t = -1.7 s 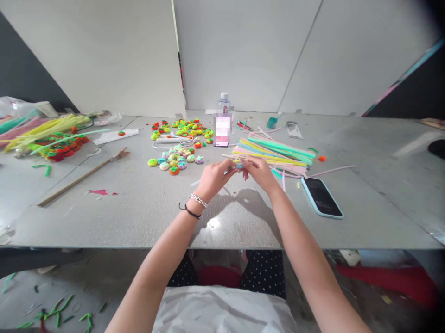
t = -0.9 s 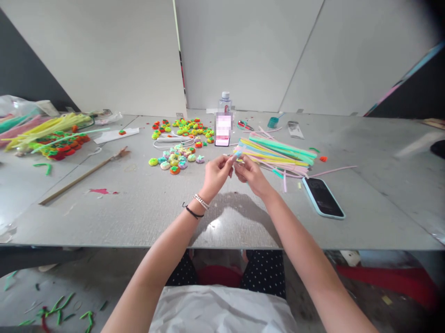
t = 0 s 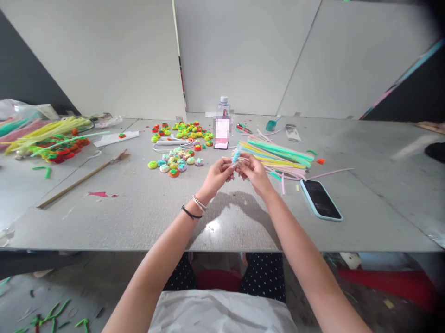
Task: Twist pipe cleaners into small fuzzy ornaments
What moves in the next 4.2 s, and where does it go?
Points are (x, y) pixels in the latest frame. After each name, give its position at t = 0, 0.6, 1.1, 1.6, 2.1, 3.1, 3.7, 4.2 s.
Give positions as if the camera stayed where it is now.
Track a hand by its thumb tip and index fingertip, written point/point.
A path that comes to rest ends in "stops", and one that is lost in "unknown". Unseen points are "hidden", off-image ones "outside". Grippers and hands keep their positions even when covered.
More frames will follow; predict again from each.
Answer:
left hand: (239, 165)/(236, 163) (234, 165)/(235, 162) (233, 163)/(229, 161) (235, 162)/(240, 156) (234, 161)/(239, 169) (234, 161)/(234, 175) (232, 168)/(238, 156) (237, 165)/(238, 156)
right hand: (238, 163)/(237, 157) (242, 160)/(242, 154) (239, 162)/(239, 155) (239, 162)/(241, 155) (237, 165)/(237, 157) (235, 166)/(236, 170) (240, 160)/(238, 169) (240, 162)/(237, 154)

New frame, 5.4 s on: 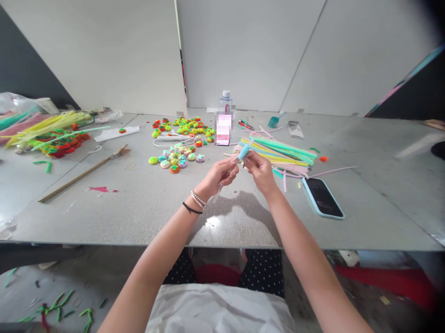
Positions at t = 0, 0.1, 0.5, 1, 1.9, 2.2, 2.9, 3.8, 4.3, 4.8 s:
left hand: (238, 161)/(242, 165) (237, 161)/(239, 167) (237, 159)/(240, 163) (241, 163)/(236, 153) (235, 156)/(239, 160) (233, 156)/(233, 169) (234, 158)/(234, 173) (234, 165)/(240, 153) (238, 161)/(243, 156) (238, 161)/(240, 170)
right hand: (243, 159)/(240, 158) (243, 159)/(241, 160) (242, 159)/(238, 158) (243, 158)/(241, 159) (240, 159)/(244, 155) (240, 160)/(247, 156) (237, 162)/(232, 161) (241, 158)/(238, 159) (242, 158)/(241, 161) (242, 160)/(240, 154)

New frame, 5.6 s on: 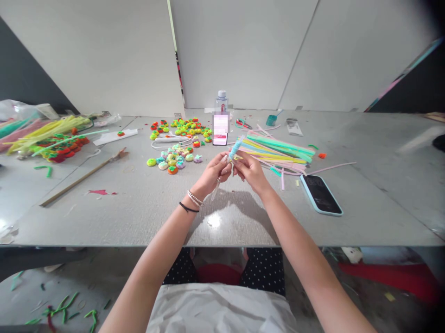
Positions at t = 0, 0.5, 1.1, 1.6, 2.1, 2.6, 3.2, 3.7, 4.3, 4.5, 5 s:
right hand: (233, 160)/(229, 151) (233, 160)/(230, 163) (235, 158)/(232, 159) (236, 157)/(235, 155) (238, 156)/(239, 155) (238, 156)/(239, 156) (238, 156)/(240, 156) (234, 158)/(235, 160) stops

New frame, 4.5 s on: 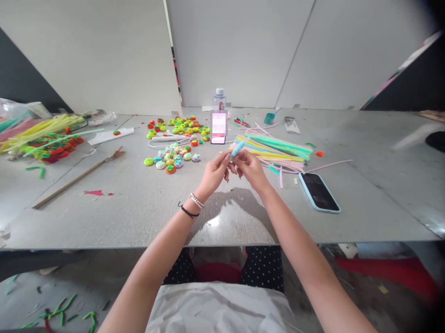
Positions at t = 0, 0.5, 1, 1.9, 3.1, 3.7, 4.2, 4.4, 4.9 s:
left hand: (231, 157)/(236, 153) (230, 164)/(235, 151) (227, 159)/(227, 151) (227, 159)/(229, 148) (232, 157)/(235, 155) (231, 157)/(233, 159) (231, 156)/(230, 168) (230, 156)/(230, 164) (227, 158)/(225, 168)

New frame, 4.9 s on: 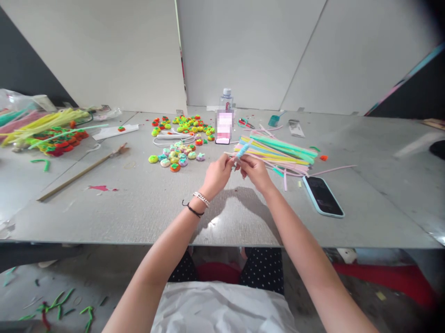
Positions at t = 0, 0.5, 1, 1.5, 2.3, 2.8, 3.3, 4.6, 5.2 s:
light blue and white pipe cleaner coil on a thin stick: (242, 152) (243, 152) (248, 149) (252, 152) (251, 153) (250, 153) (241, 162) (234, 167) (240, 164)
left hand: (235, 158)/(231, 168) (233, 158)/(232, 171) (238, 163)/(236, 164) (235, 160)/(239, 168) (237, 164)/(240, 167) (235, 165)/(238, 169) (230, 169)/(229, 173) (224, 169)/(223, 172) (230, 168)/(232, 165)
right hand: (238, 160)/(232, 160) (239, 161)/(235, 160) (244, 156)/(242, 158) (244, 157)/(240, 157) (241, 158)/(238, 159) (241, 159)/(238, 161) (233, 164)/(236, 177) (226, 167)/(230, 181) (234, 161)/(233, 178)

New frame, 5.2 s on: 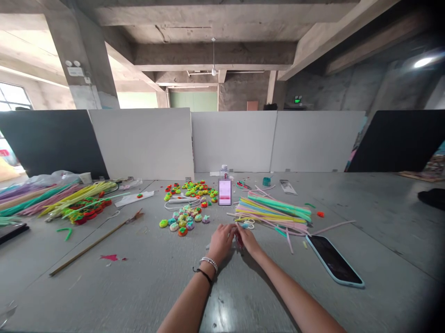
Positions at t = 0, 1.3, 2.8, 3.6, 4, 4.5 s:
light blue and white pipe cleaner coil on a thin stick: (243, 225) (240, 231) (235, 228) (233, 228) stops
left hand: (234, 230)/(237, 226) (238, 235)/(237, 232) (236, 234)/(236, 236) (237, 239)/(232, 246) (240, 235)/(233, 243) (227, 228)/(221, 237)
right hand: (237, 223)/(239, 241) (240, 222)/(245, 240) (237, 224)/(243, 241) (236, 233)/(239, 241) (241, 226)/(247, 235) (271, 216)/(273, 224)

